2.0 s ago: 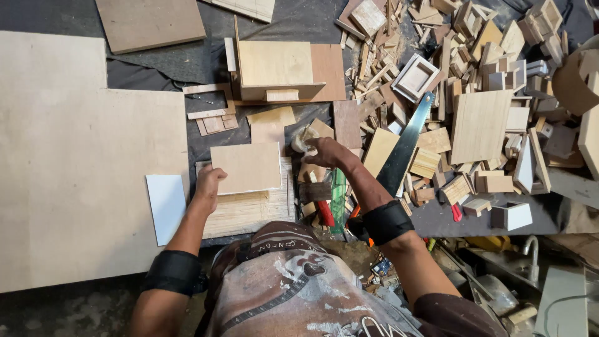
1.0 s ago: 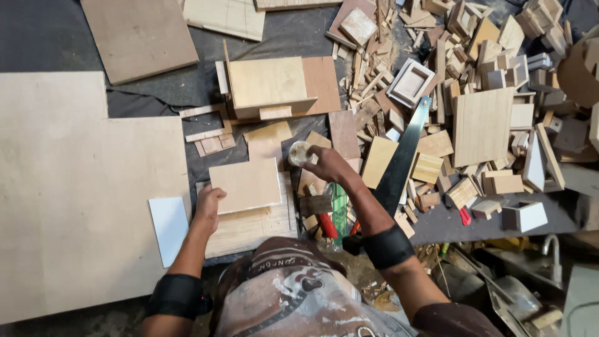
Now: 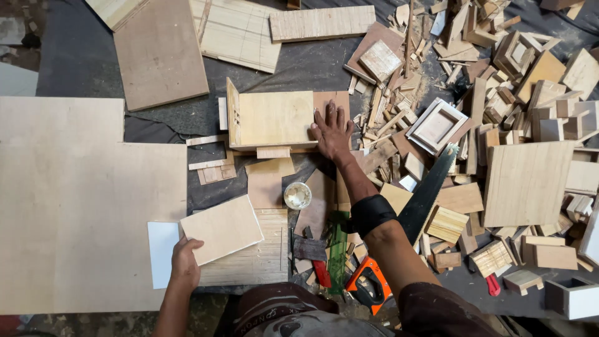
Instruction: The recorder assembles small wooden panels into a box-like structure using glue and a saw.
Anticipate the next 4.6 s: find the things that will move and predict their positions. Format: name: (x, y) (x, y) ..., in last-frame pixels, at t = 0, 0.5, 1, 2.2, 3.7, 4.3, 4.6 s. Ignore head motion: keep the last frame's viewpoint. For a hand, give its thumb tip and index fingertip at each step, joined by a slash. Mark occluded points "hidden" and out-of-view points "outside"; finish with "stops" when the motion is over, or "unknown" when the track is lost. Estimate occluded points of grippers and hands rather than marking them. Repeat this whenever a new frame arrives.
small rectangular plywood panel with glued edges: (222, 229) (221, 228) (222, 224) (214, 225) (217, 231) (212, 229) (215, 218)
left hand: (200, 241)/(202, 236) (200, 239)/(202, 232) (200, 233)/(201, 225) (190, 235)/(193, 229) (195, 243)/(195, 237) (191, 242)/(193, 233) (192, 233)/(191, 228)
right hand: (313, 125)/(317, 109) (316, 126)/(316, 111) (353, 132)/(348, 123) (277, 217)/(284, 217) (314, 111)/(323, 94) (326, 114)/(330, 98) (333, 147)/(338, 130)

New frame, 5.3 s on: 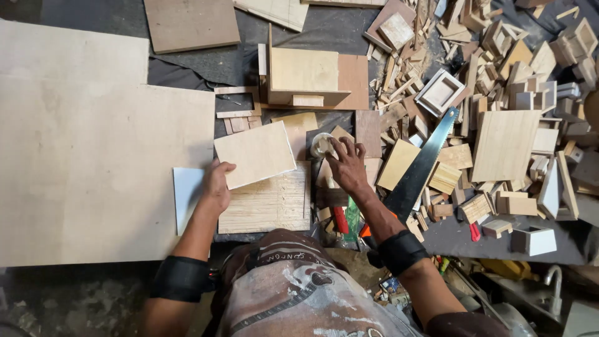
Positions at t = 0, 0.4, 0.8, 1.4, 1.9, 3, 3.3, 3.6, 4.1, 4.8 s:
small rectangular plywood panel with glued edges: (256, 154) (260, 145) (315, 140) (388, 59) (361, 53) (354, 49) (353, 51) (348, 59) (349, 55) (350, 54)
left hand: (232, 167)/(233, 160) (236, 157)/(239, 148) (286, 132)/(297, 122) (328, 51)/(335, 48) (320, 70)/(322, 72) (320, 70)/(323, 72) (322, 69)/(324, 69) (322, 70)/(323, 69) (323, 70)/(324, 69) (327, 52)/(341, 42)
right hand: (332, 163)/(326, 154) (331, 166)/(329, 157) (358, 134)/(359, 110) (402, 63)/(404, 52) (370, 59)/(369, 48) (353, 55)/(358, 47) (351, 54)/(355, 50) (356, 89)/(355, 75) (349, 90)/(351, 70) (349, 86)/(351, 66)

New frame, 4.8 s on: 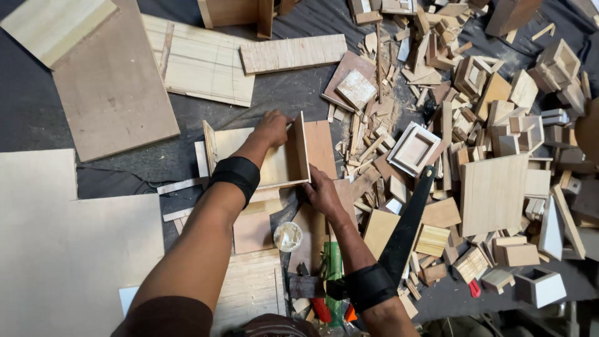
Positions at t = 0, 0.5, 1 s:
left hand: (279, 136)/(294, 119) (285, 149)/(283, 140) (301, 190)/(298, 183)

